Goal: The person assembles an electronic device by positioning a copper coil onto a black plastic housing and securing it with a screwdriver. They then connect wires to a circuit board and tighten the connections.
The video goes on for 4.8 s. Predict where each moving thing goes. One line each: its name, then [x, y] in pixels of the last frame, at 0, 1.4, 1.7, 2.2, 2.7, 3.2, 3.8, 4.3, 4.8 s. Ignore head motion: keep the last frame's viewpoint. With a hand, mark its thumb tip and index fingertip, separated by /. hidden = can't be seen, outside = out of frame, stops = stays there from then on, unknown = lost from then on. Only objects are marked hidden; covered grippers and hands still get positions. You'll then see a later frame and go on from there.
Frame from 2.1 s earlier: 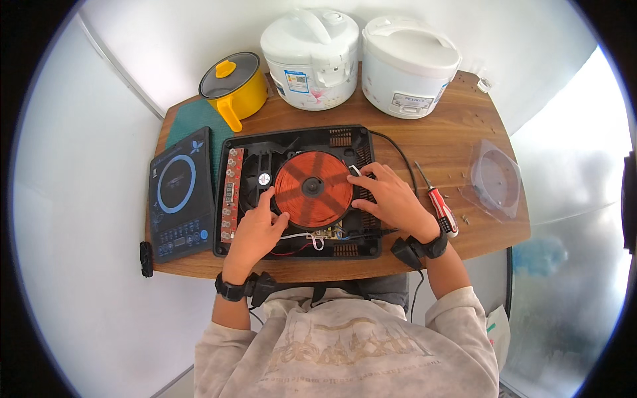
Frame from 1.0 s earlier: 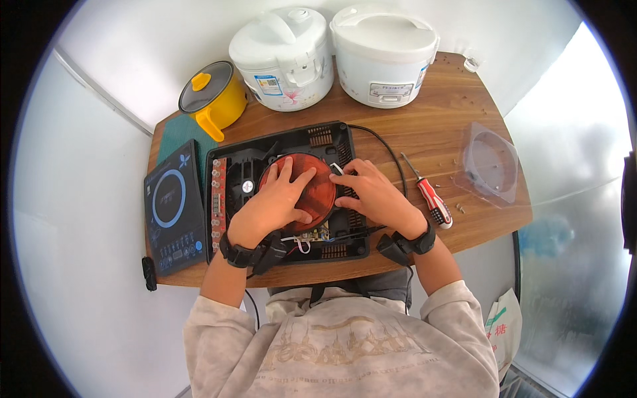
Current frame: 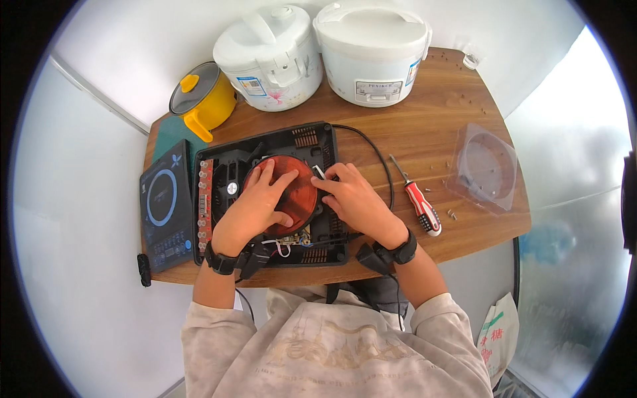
small metal screw: hidden hidden hidden hidden [455, 214] [451, 211] [426, 218] [321, 207] [321, 206]
left hand: [285, 226]/[294, 173] [288, 225]/[308, 176] [287, 223]/[308, 176] [287, 222]/[307, 173] [286, 221]/[308, 172] [286, 220]/[306, 172] [289, 219]/[310, 174] [289, 219]/[312, 176] [292, 209]/[301, 184]
right hand: [326, 201]/[314, 183] [330, 202]/[316, 182] [328, 202]/[313, 183] [422, 192]/[420, 169] [461, 222]/[464, 213] [455, 217]/[456, 212] [431, 221]/[427, 215] [329, 212]/[328, 206] [329, 210]/[327, 204]

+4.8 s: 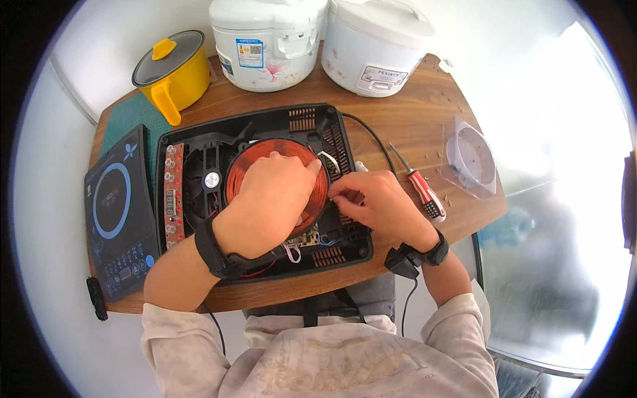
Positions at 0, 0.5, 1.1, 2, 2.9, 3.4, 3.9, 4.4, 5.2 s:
red and white flag-pattern screwdriver: [422, 189] [422, 189] [422, 189] [422, 189] [422, 189] [426, 187] [462, 176] [390, 176] [388, 175]
right hand: [340, 202]/[336, 194] [336, 201]/[334, 195] [337, 206]/[334, 197] [333, 204]/[337, 197] [390, 180]/[398, 171] [434, 210]/[444, 196] [491, 176]/[489, 156] [409, 167]/[413, 141] [405, 167]/[410, 141]

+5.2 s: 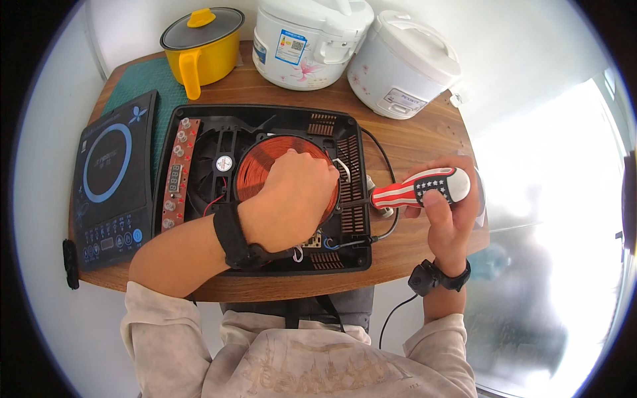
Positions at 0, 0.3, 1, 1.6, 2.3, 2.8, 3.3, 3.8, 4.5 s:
red and white flag-pattern screwdriver: [404, 193] [403, 194] [394, 174] [367, 199] [385, 181] [386, 190] [381, 182] [390, 182] [378, 181]
right hand: [421, 189]/[429, 166] [418, 188]/[427, 166] [398, 167]/[427, 118] [364, 218]/[376, 166] [414, 175]/[409, 141] [399, 182]/[404, 147] [381, 172]/[401, 130] [388, 176]/[406, 126] [391, 164]/[394, 119]

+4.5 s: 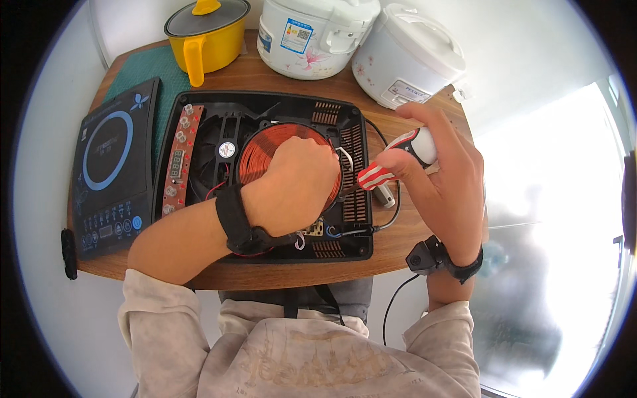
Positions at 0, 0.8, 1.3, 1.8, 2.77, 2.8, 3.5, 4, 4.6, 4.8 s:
red and white flag-pattern screwdriver: [384, 168] [384, 175] [385, 171] [387, 173] [382, 175] [381, 174] [385, 168] [399, 174] [398, 165] [380, 159]
left hand: [303, 205]/[322, 169] [304, 208]/[323, 169] [306, 203]/[327, 166] [303, 203]/[324, 167] [377, 201]/[381, 155] [376, 196]/[379, 155] [371, 201]/[386, 174] [386, 197]/[393, 169] [376, 193]/[386, 157] [372, 188]/[383, 155]
right hand: [397, 153]/[402, 109] [390, 161]/[405, 112] [388, 167]/[399, 117] [389, 164]/[396, 112] [373, 143]/[414, 164] [375, 144]/[413, 165] [367, 161]/[408, 154] [393, 152]/[422, 159] [393, 154]/[410, 139] [372, 143]/[400, 135]

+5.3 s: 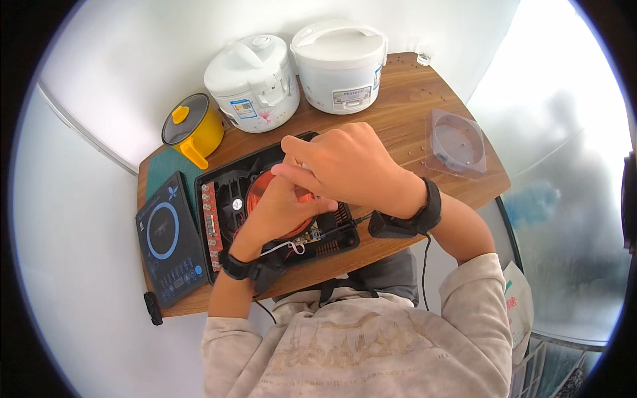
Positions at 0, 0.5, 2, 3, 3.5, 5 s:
left hand: [323, 197]/[326, 164] [316, 203]/[317, 168] [323, 200]/[329, 180] [307, 198]/[320, 177] [306, 194]/[317, 177] [313, 229]/[313, 199]
right hand: [290, 174]/[292, 152] [303, 182]/[306, 163] [297, 177]/[319, 162] [307, 190]/[309, 169] [303, 190]/[307, 159] [308, 186]/[309, 154]

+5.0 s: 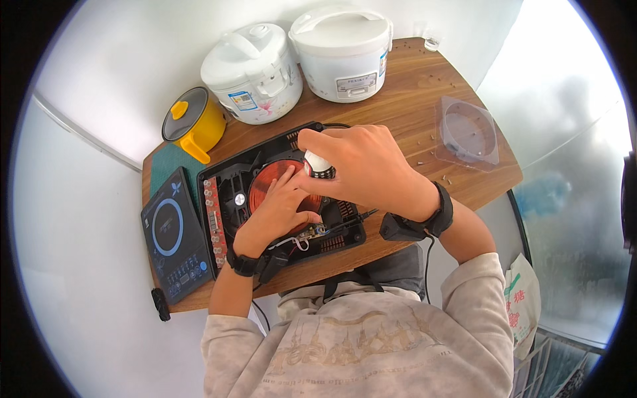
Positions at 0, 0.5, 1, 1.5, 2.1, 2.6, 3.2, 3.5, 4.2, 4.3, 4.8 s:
red and white flag-pattern screwdriver: [320, 171] [322, 177] [334, 170] [370, 168] [365, 168] [345, 169] [337, 168] [331, 169] [322, 175] [319, 175] [312, 179]
left hand: [319, 223]/[318, 192] [321, 224]/[320, 194] [319, 221]/[322, 185] [319, 219]/[326, 194] [323, 207]/[323, 194] [323, 207]/[320, 194] [324, 208]/[320, 196] [322, 207]/[321, 194] [324, 210]/[319, 197] stops
right hand: [310, 181]/[310, 148] [308, 183]/[315, 154] [315, 172]/[332, 148] [359, 151]/[377, 137] [354, 155]/[373, 142] [329, 159]/[347, 141] [319, 164]/[337, 143] [315, 174]/[325, 150] [327, 184]/[298, 149] [323, 182]/[300, 149] [315, 189]/[287, 166]

